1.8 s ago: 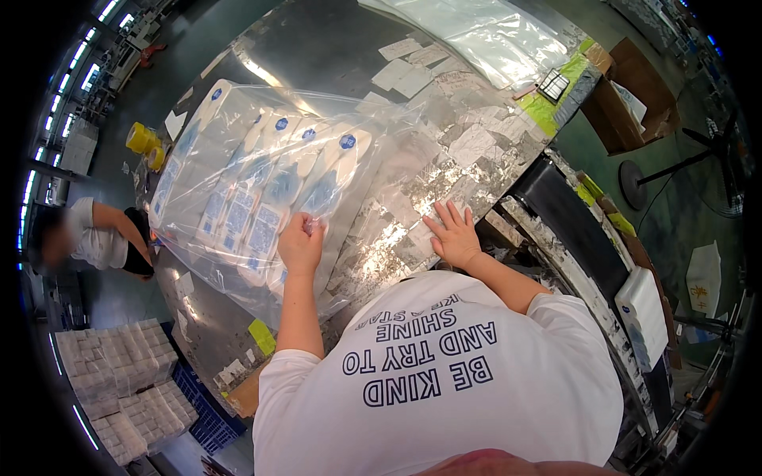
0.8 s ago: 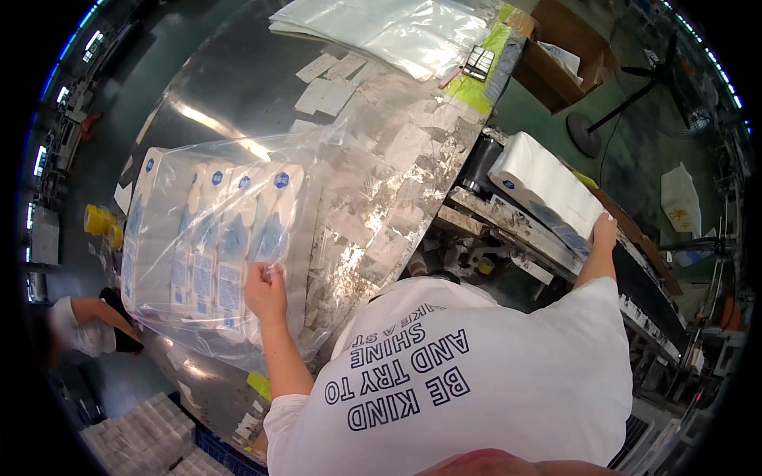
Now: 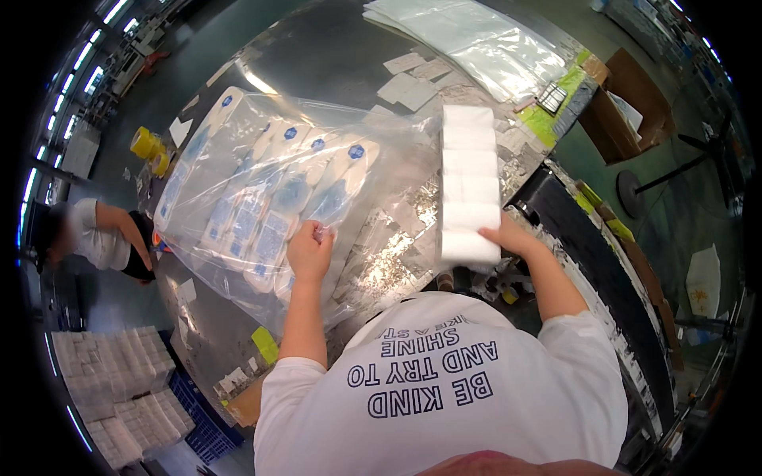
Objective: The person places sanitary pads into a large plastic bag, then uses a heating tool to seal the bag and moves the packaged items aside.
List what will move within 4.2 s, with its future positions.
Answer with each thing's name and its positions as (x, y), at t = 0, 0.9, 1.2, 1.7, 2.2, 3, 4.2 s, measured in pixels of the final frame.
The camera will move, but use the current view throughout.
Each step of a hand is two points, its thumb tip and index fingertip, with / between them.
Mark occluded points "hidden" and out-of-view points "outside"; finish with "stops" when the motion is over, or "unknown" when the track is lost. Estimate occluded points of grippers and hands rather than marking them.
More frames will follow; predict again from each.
large clear plastic bag: (276, 200) (228, 220) (223, 240) (246, 212) (250, 189) (265, 188) (262, 188)
white and blue tissue pack: (469, 184) (393, 254) (310, 189) (222, 177) (212, 166) stops
left hand: (331, 232)/(321, 232) (278, 205)/(292, 192) (303, 251)/(308, 226) (370, 257)/(379, 237) (331, 230)/(334, 219) (318, 230)/(318, 220) (318, 230)/(318, 221)
right hand: (480, 231)/(484, 206) (450, 217)/(431, 207) (355, 215)/(339, 196) (258, 191)/(256, 167) (359, 153)/(349, 128) (428, 228)/(423, 211) (429, 228)/(423, 211)

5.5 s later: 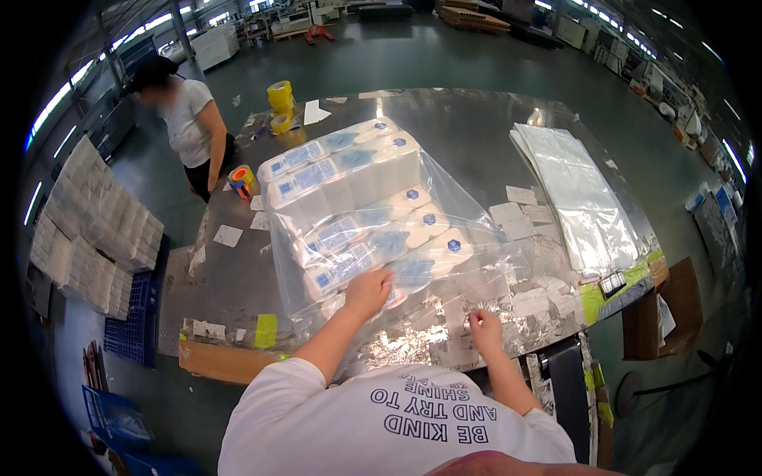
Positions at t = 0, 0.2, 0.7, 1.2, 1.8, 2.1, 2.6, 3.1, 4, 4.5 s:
right hand: (471, 318)/(472, 314) (510, 308)/(510, 300) outside outside (628, 451)/(621, 452) (583, 450)/(565, 474) (462, 331)/(470, 340) (464, 340)/(467, 347) stops

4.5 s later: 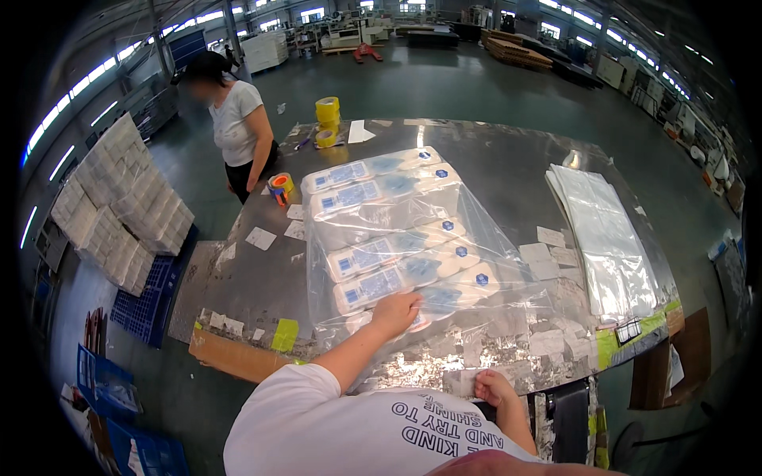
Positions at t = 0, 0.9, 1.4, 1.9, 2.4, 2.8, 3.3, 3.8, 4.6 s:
large clear plastic bag: (402, 242) (406, 238) (415, 253) (413, 259) (414, 259) (402, 248) (392, 248) (379, 248) (394, 250)
white and blue tissue pack: hidden outside outside (581, 420) (568, 362) (531, 359) (514, 374) (438, 376) (395, 240)
left hand: (417, 306)/(420, 300) (417, 305)/(420, 299) (408, 304)/(413, 296) (406, 302)/(410, 296) (407, 302)/(412, 294) (409, 306)/(412, 300) (425, 303)/(427, 301) (422, 273)/(434, 274) (440, 358)/(456, 353)
right hand: (478, 376)/(480, 379) (480, 374)/(477, 379) (500, 371)/(497, 375) (613, 448)/(618, 450) (577, 400)/(581, 405) (517, 402)/(521, 393) (551, 393)/(535, 385) (512, 347)/(504, 338) (417, 259)/(438, 245)

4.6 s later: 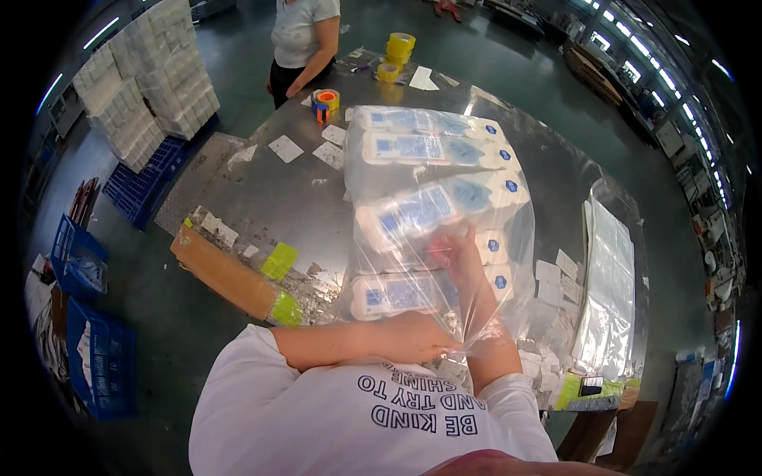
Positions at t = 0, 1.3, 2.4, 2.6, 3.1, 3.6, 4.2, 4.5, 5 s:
white and blue tissue pack: (438, 208) (441, 176) stops
white and blue tissue pack: hidden outside (548, 375) (544, 361) (516, 378) (528, 372) (432, 348) stops
left hand: (443, 350)/(458, 349) (428, 268)/(430, 265) (421, 250)/(416, 246) (422, 249)/(419, 244) (422, 252)/(420, 248) (418, 260)/(419, 257) (385, 217)/(392, 219) (388, 217)/(396, 224) (392, 219)/(402, 232)
right hand: (449, 235)/(471, 227) (514, 332)/(514, 334) (546, 412)/(541, 417) (512, 385)/(517, 388) (479, 408)/(484, 399) (506, 419)/(498, 396) (490, 397)/(472, 368) (493, 399)/(475, 368) (488, 404)/(480, 368)

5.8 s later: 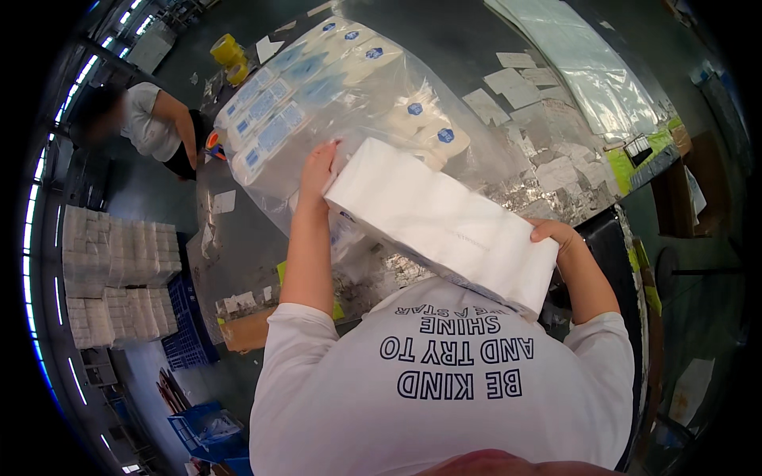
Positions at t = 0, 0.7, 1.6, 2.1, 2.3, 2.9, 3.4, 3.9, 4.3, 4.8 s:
large clear plastic bag: (339, 113) (349, 119) (333, 145) (347, 138) (346, 136) (345, 141) (344, 141) (343, 141) (345, 137) (347, 128)
white and blue tissue pack: (441, 226) (438, 160) (338, 130) (345, 118) stops
left hand: (330, 147)/(340, 144) (365, 195)/(376, 179) (271, 193)/(275, 180) (279, 130)/(280, 131) (296, 131)/(295, 132) (301, 131)/(302, 131) (302, 132)/(304, 132) stops
right hand: (535, 237)/(499, 226) (450, 214)/(426, 228) (399, 148)/(385, 131) (442, 152)/(435, 130) (441, 152)/(437, 130) (479, 219)/(482, 197) (485, 223)/(488, 203) stops

